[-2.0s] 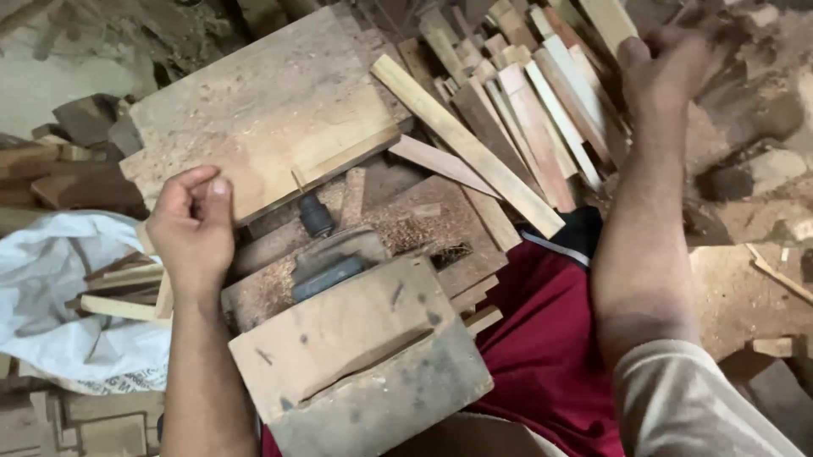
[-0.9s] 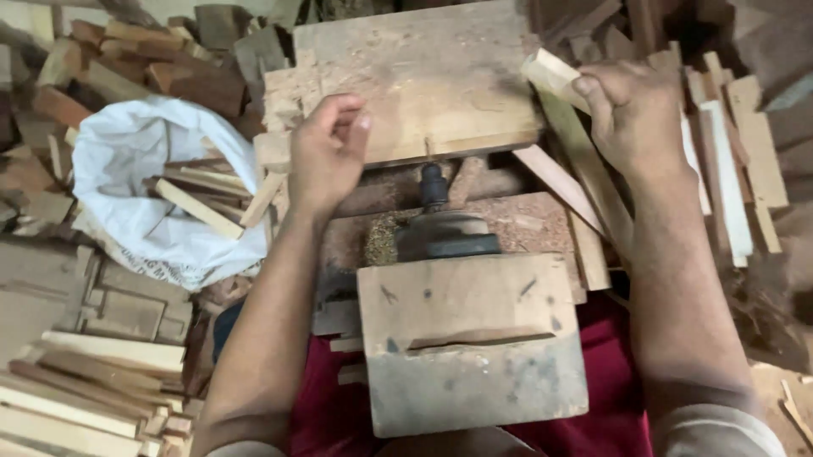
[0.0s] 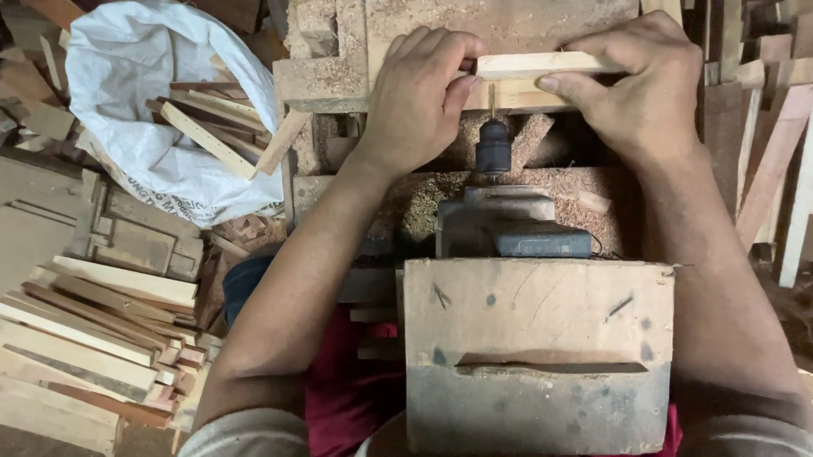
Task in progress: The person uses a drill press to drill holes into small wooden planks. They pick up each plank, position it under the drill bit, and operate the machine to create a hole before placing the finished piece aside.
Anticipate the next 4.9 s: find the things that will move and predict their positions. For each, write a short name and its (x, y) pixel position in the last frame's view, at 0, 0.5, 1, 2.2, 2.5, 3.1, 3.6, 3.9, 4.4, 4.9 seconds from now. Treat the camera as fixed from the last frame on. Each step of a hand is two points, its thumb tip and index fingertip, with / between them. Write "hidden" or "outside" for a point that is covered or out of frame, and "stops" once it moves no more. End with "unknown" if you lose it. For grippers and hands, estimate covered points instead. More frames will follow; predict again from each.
short pale wooden plank: (553, 63) (552, 71) (552, 78) (534, 77) (522, 71) (509, 75) (490, 66) (492, 71) (473, 64) (465, 71)
left hand: (473, 82)/(479, 58) (473, 86)/(482, 68) (474, 90)/(479, 82) (458, 93)/(463, 70) (471, 86)/(479, 53) (463, 87)/(455, 74) (440, 76)/(425, 68) (435, 82)/(429, 71) (477, 76)/(466, 50) (461, 82)/(451, 68)
right hand: (537, 78)/(562, 50) (535, 80)/(559, 61) (538, 90)/(564, 61) (538, 85)/(558, 61) (524, 85)/(546, 57) (510, 87)/(530, 61) (537, 74)/(549, 50) (535, 80)/(549, 56) (519, 75)/(531, 55) (508, 83)/(520, 60)

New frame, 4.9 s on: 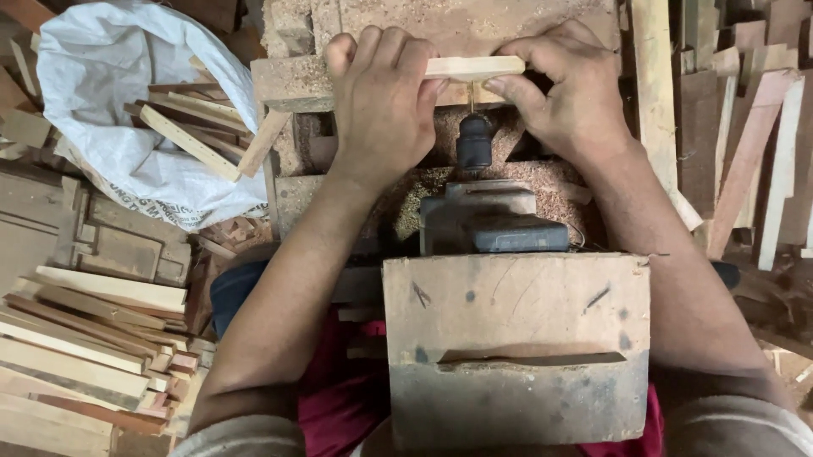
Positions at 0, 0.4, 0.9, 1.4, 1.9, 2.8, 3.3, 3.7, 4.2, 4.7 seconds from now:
short pale wooden plank: (441, 69) (439, 74) (414, 71) (413, 80) (411, 66) (130, 84) (202, 84) stops
long yellowish wooden strip: (654, 91) (654, 91) (654, 91) (654, 91) (654, 91) (654, 91) (655, 119) (697, 66) (575, 97) (563, 88)
flat pinkish wooden plank: hidden hidden hidden hidden hidden hidden (606, 150) (606, 150) (606, 150) (607, 130)
left hand: (437, 80)/(427, 66) (435, 86)/(427, 70) (440, 78)/(427, 62) (431, 87)/(428, 68) (437, 72)/(422, 50) (145, 81)/(127, 88) (276, 39)/(269, 12) (397, 63)/(385, 9) (421, 63)/(439, 39) (415, 51)/(424, 39)

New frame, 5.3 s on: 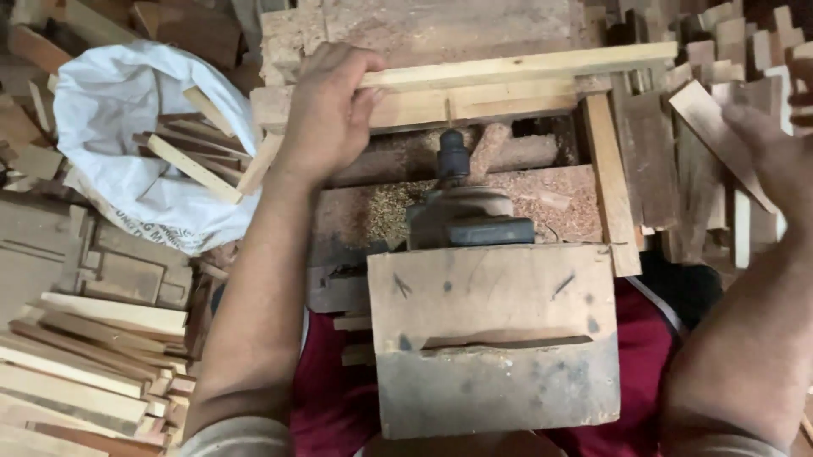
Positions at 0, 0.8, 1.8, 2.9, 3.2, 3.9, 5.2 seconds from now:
long yellowish wooden strip: (514, 69) (502, 83) (505, 90) (466, 40) (462, 56) (470, 68) (474, 86)
flat pinkish wooden plank: (597, 130) (663, 123) stops
left hand: (378, 91)/(380, 73) (388, 100)/(386, 86) (383, 110)/(387, 95) (349, 78)/(333, 34) (339, 82)/(332, 62) (374, 101)/(367, 77) (397, 101)/(402, 87)

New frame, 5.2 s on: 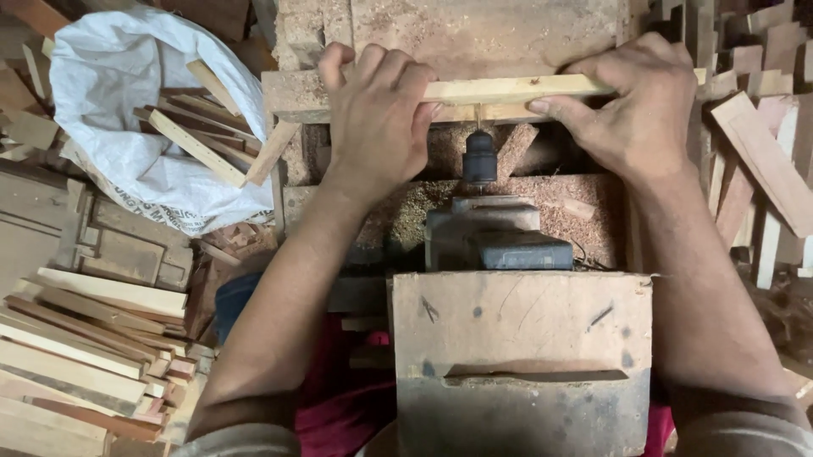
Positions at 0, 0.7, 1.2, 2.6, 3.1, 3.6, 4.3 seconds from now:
long yellowish wooden strip: (523, 89) (507, 80) (489, 61) (448, 82) (449, 86) (427, 82) (425, 89)
left hand: (427, 93)/(433, 78) (438, 92)/(421, 77) (415, 73)/(409, 62) (441, 90)/(429, 69) (442, 97)/(431, 74) (435, 87)/(435, 63) (438, 101)/(432, 78)
right hand: (533, 96)/(565, 69) (507, 92)/(542, 63) (530, 77)/(564, 46) (503, 92)/(532, 61) (504, 98)/(533, 68) (522, 86)/(543, 59) (520, 95)/(539, 70)

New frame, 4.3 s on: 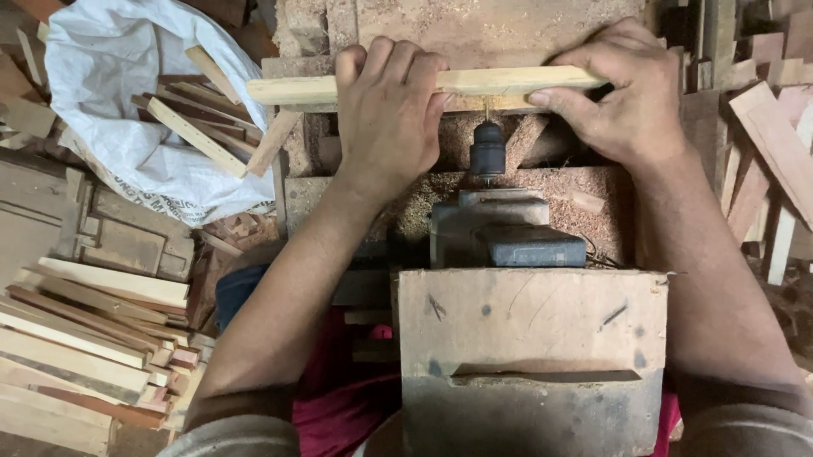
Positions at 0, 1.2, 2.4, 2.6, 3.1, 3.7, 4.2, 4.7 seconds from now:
long yellowish wooden strip: (432, 84) (172, 136) (211, 94) stops
flat pinkish wooden plank: (777, 150) (777, 150) (777, 150) (756, 141) outside stops
left hand: (445, 96)/(439, 72) (200, 179)/(206, 183) (384, 73)/(386, 54) (410, 68)/(414, 52) (402, 62)/(408, 48) (399, 62)/(408, 50) stops
right hand: (530, 91)/(550, 65) (496, 83)/(509, 30) (703, 88)/(727, 56) outside (764, 176)/(769, 164) (737, 200)/(728, 174) (726, 191)/(731, 172) (760, 221)/(736, 196)

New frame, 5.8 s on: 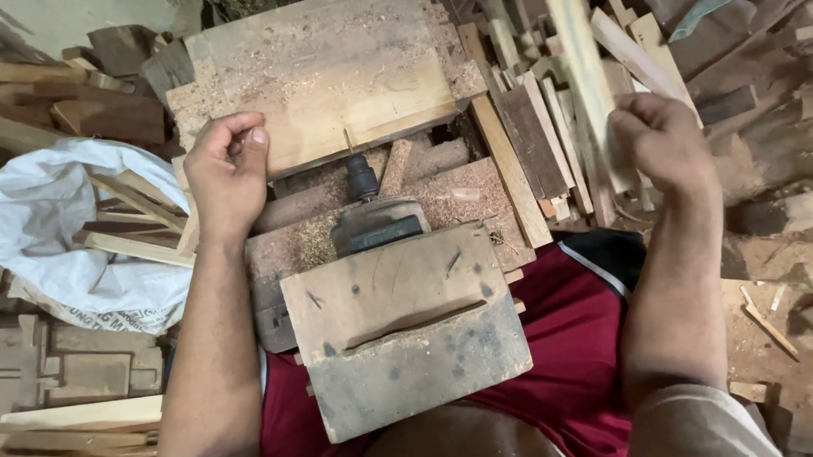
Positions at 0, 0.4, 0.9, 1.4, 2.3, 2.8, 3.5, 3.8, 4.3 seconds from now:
pale strip with dark streak: (589, 86) (677, 65) (667, 70) (667, 70) (667, 70) hidden hidden hidden hidden
wide plank with whitish edge: (619, 81) (619, 81) (643, 123) (381, 93) (307, 76) (305, 81) (329, 105) (331, 110) (330, 116)
left hand: (259, 130)/(262, 117) (259, 129)/(261, 117) (262, 129)/(263, 118) (271, 127)/(269, 110) (299, 118)/(275, 84) (275, 112)/(268, 81) (315, 129)/(308, 118) (315, 135)/(311, 121) (317, 147)/(315, 132)
right hand: (624, 124)/(609, 124) (712, 113)/(696, 112) (627, 125)/(628, 129) (449, 96)/(442, 73) (431, 56)/(418, 42) (426, 69)/(436, 40) (401, 103)/(414, 81) (405, 108)/(419, 83) (407, 120)/(420, 95)

